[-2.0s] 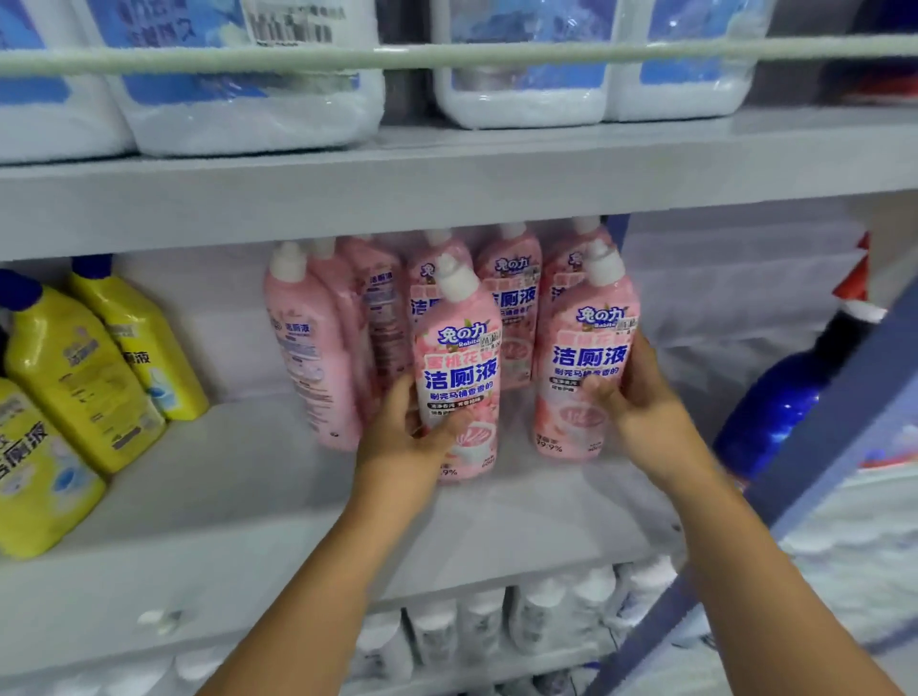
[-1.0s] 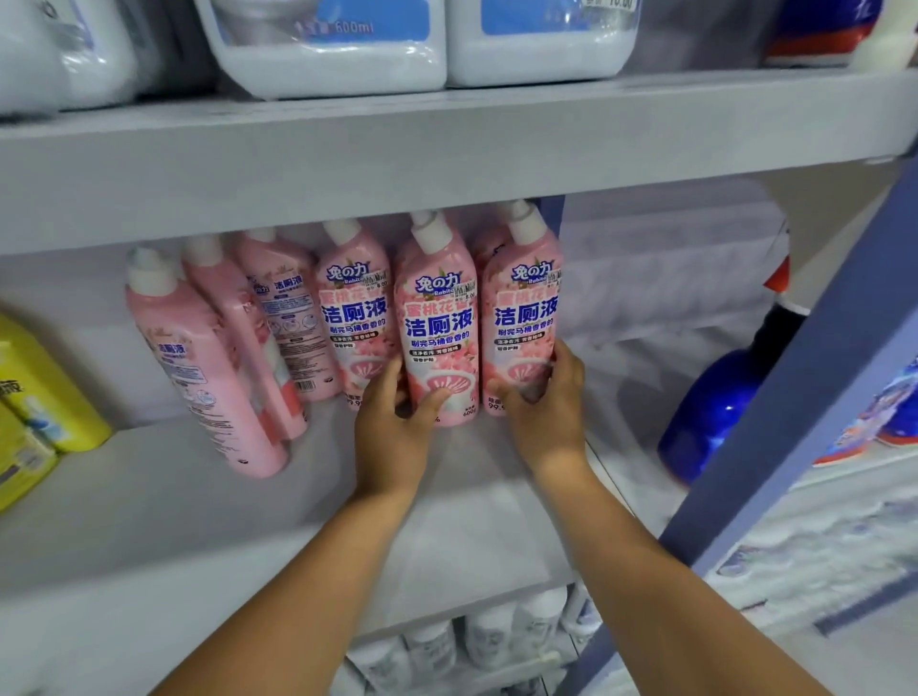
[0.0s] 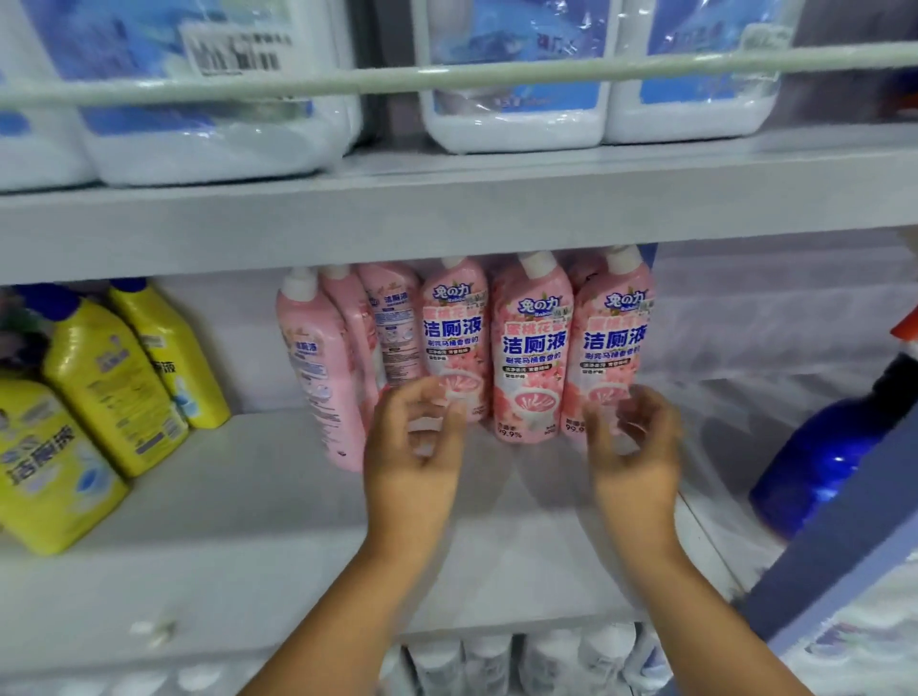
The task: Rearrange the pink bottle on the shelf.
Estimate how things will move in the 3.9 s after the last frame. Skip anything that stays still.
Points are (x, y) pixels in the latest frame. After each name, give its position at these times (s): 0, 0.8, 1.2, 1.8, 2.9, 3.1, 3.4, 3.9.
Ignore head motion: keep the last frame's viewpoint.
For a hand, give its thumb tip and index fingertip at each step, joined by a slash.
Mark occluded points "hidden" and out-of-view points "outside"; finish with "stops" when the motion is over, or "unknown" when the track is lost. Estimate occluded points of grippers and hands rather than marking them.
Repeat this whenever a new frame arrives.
pink toilet cleaner bottle: (321, 370) (239, 383) (266, 387) (350, 396) (430, 377) (449, 367) (457, 360) (459, 359)
pink toilet cleaner bottle: (359, 330) (353, 353) (387, 380) (467, 403) (516, 405) (607, 394) (630, 372) (624, 359)
left hand: (455, 406)/(436, 388) (279, 413)/(188, 338) (297, 417)/(226, 339) (360, 443)/(348, 378) (422, 421)/(408, 387) (439, 411)/(433, 379) (454, 418)/(439, 384) (460, 423)/(443, 391)
right hand: (585, 412)/(622, 393) (341, 371)/(362, 354) (378, 409)/(397, 382) (439, 448)/(487, 375) (465, 470)/(532, 408) (547, 448)/(612, 409) (571, 427)/(651, 396) (566, 428)/(648, 393)

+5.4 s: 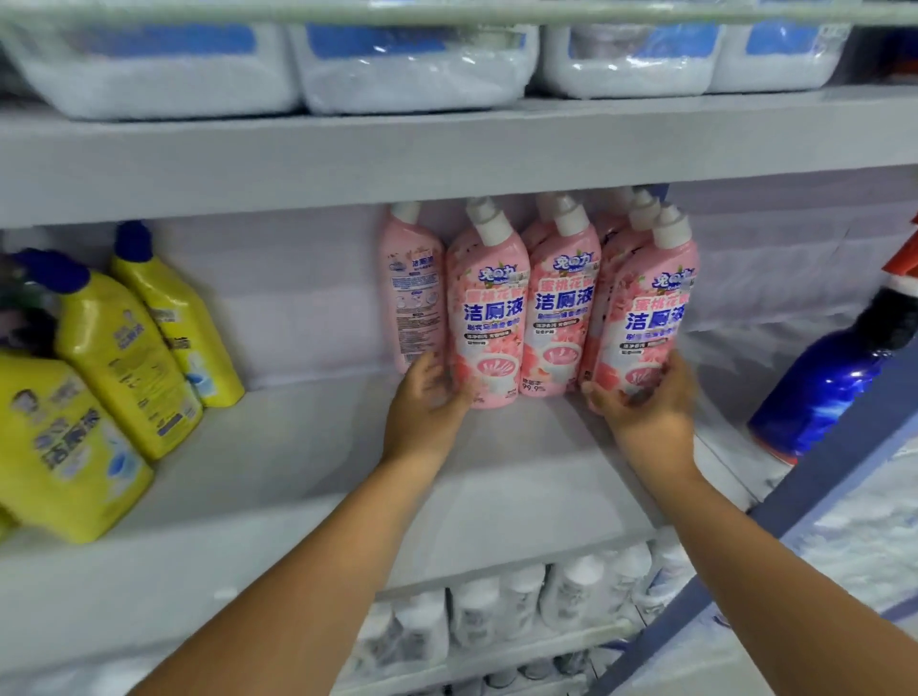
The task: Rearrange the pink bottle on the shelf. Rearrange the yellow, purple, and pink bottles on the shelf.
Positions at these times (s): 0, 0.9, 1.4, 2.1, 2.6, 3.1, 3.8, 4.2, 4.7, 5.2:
pink toilet cleaner bottle: (488, 309) (429, 331) stops
pink toilet cleaner bottle: (645, 313) hidden hidden (573, 379) (573, 379) (573, 379) (573, 379) hidden hidden hidden
yellow bottle with blue cap: hidden outside outside (220, 344) (221, 255) stops
yellow bottle with blue cap: (60, 452) (60, 452) (13, 425) (325, 324) (223, 298) stops
yellow bottle with blue cap: hidden outside outside outside outside outside (52, 402) (81, 385) outside outside
yellow bottle with blue cap: (126, 362) (126, 362) (126, 362) (126, 362) (126, 362) (119, 370) (290, 367) (331, 350) (254, 322) (254, 322)
left hand: (475, 378)/(445, 352) outside outside (245, 351)/(209, 323) outside outside (163, 414)/(135, 392) (214, 389)/(185, 372) outside outside
right hand: (581, 381)/(650, 345) (8, 457)/(61, 384) outside/(7, 353) (306, 324)/(329, 275) (242, 297)/(264, 267) (45, 327)/(104, 284) (268, 306)/(277, 250) (305, 304)/(329, 273) outside/(6, 300) (28, 297)/(65, 267)

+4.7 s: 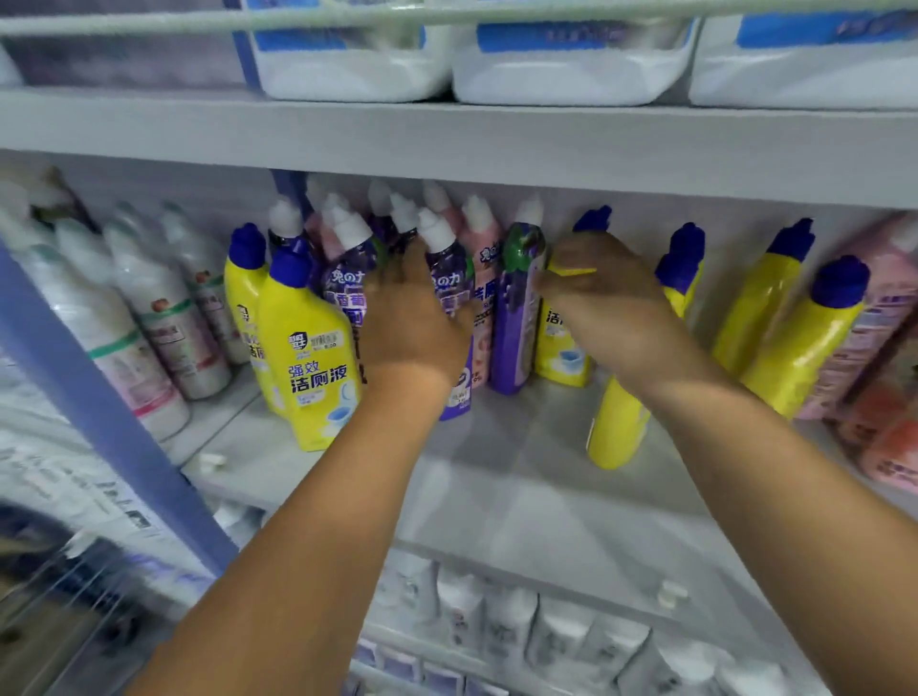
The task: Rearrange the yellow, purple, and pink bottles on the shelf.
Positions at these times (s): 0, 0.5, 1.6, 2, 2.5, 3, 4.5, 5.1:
pink toilet cleaner bottle: (482, 287) (482, 287) (472, 332) (551, 350) (654, 407) (672, 406) (641, 376) (641, 376)
yellow bottle with blue cap: (308, 356) (308, 356) (308, 356) (308, 356) (308, 356) (308, 356) (312, 356) (351, 364)
purple toilet cleaner bottle: (448, 316) (421, 341) (394, 347) (426, 350) (528, 324) (567, 326) (605, 274) (605, 274)
left hand: (474, 294)/(419, 240) (437, 307)/(386, 260) (416, 318)/(367, 280) (443, 329)/(404, 271) (546, 304)/(513, 262) (578, 310)/(552, 273) (317, 318)/(274, 274) (249, 297)/(234, 273)
right hand: (541, 271)/(547, 263) (506, 260)/(531, 239) (471, 242)/(484, 246) (562, 246)/(573, 227) (668, 310)/(674, 287) (683, 318)/(709, 292) (438, 240)/(428, 243) (319, 357)/(338, 309)

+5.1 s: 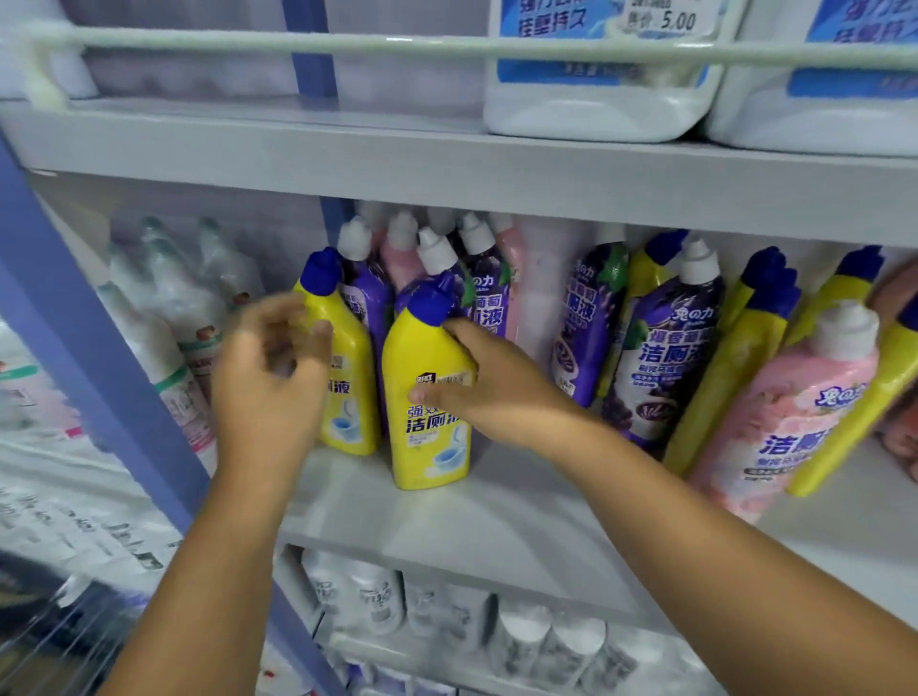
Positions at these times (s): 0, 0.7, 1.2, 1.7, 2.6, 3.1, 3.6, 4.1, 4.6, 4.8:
pink toilet cleaner bottle: (775, 423) (775, 423) (775, 423) (775, 423) (775, 423) (775, 423) (775, 428) (777, 427) (904, 465) outside
pink toilet cleaner bottle: (509, 273) (509, 273) (509, 273) (509, 273) (509, 273) (498, 305) (491, 315) (545, 411) (651, 446) (791, 452)
yellow bottle with blue cap: (427, 395) (622, 378) (650, 370) stops
yellow bottle with blue cap: (339, 359) (515, 378) (549, 343) stops
purple toilet cleaner bottle: (445, 280) (445, 280) (445, 280) (445, 341) (378, 363) stops
purple toilet cleaner bottle: (486, 284) (486, 284) (486, 284) (484, 317) (588, 379) (597, 373) stops
left hand: (328, 328)/(311, 302) (563, 403)/(477, 341) (560, 346)/(512, 311) (456, 334)/(418, 273) (499, 309)/(481, 279) (536, 249)/(502, 242) (529, 296)/(469, 270) (616, 418)/(531, 336) (738, 566)/(655, 454) (887, 582)/(806, 460)
right hand: (407, 391)/(417, 337) (619, 363)/(663, 319) (601, 352)/(597, 316) (476, 248)/(481, 261) (597, 318)/(625, 273) (804, 369)/(865, 319) (722, 415)/(820, 340) (713, 431)/(804, 375) (824, 485)/(900, 427) outside

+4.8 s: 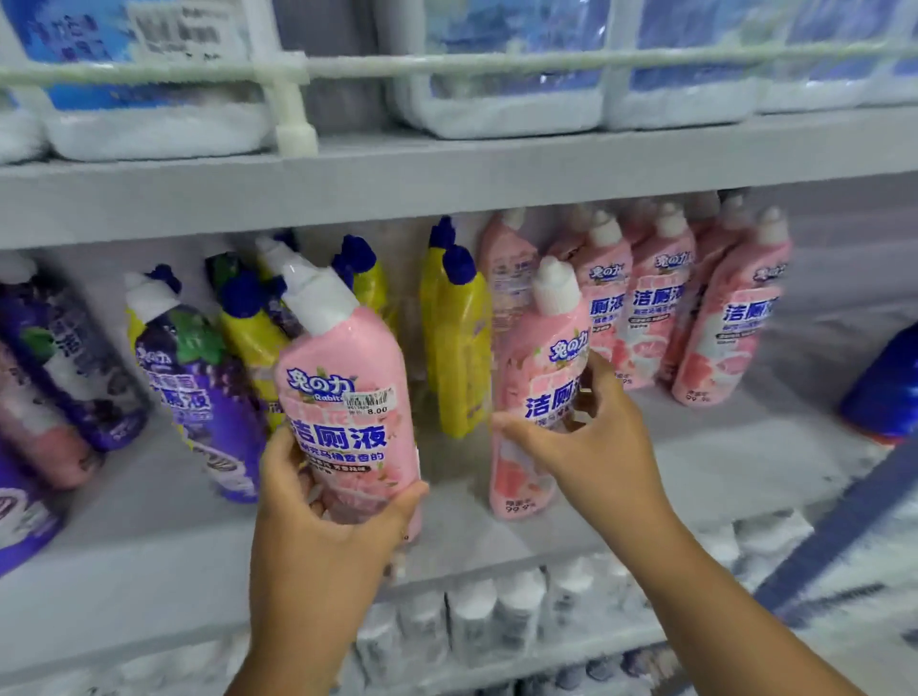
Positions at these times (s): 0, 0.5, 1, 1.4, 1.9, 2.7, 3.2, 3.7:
pink toilet cleaner bottle: (539, 390) (735, 362) (708, 344) (696, 329) (676, 323) stops
pink toilet cleaner bottle: (349, 416) (663, 364) (672, 350) (669, 345) (659, 315) (690, 313) (709, 307) (716, 305)
left hand: (423, 502)/(334, 423) (633, 444)/(524, 381) (632, 451)/(541, 381) (616, 436)/(548, 383) (591, 409)/(550, 370) (589, 409)/(573, 374) (595, 398)/(581, 378) (596, 395)/(580, 375)
right hand: (494, 422)/(545, 359) (671, 380)/(718, 332) (659, 417)/(718, 364) (651, 399)/(709, 359) (640, 400)/(694, 368) (660, 379)/(697, 380) (699, 373)/(733, 337) (705, 370)/(737, 334)

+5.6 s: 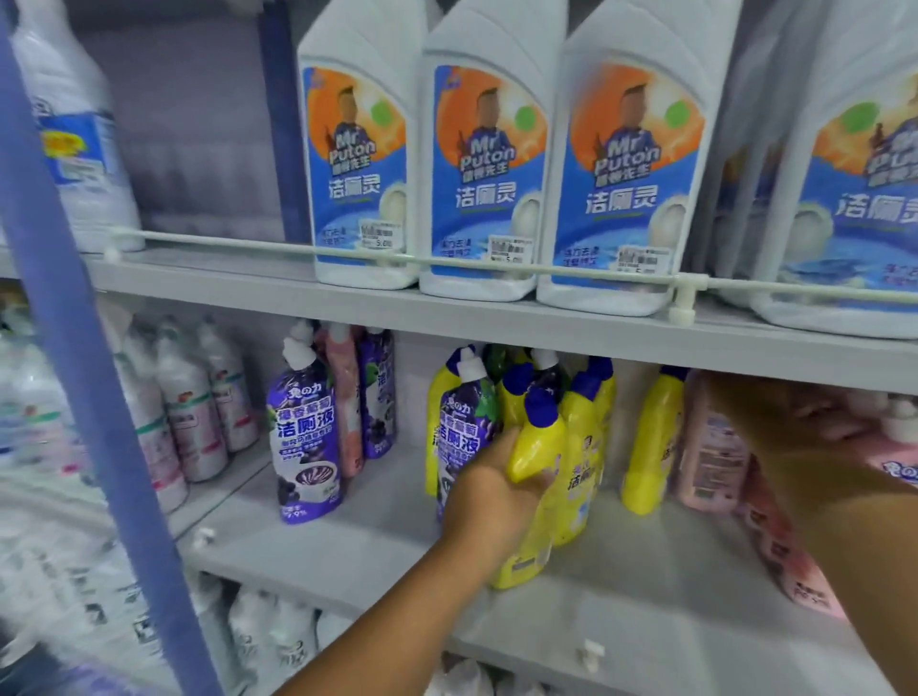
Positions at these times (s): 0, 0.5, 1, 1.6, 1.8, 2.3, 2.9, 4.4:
pink toilet cleaner bottle: hidden (657, 473) (594, 493) (598, 491) (600, 485) (596, 487) (600, 488) (605, 487)
pink toilet cleaner bottle: (344, 402) (344, 402) (344, 402) (344, 402) (344, 402) (344, 402) (334, 408) (326, 461)
yellow bottle with blue cap: (532, 488) (497, 478) stops
purple toilet cleaner bottle: (304, 433) (304, 433) (304, 433) (303, 419) (314, 432) (400, 435) stops
left hand: (549, 465)/(521, 420) (508, 461)/(488, 414) (498, 472)/(481, 436) (324, 415)/(269, 403) (334, 431)/(303, 424) (419, 436)/(392, 428) (370, 359)/(335, 329) (361, 493)/(337, 474)

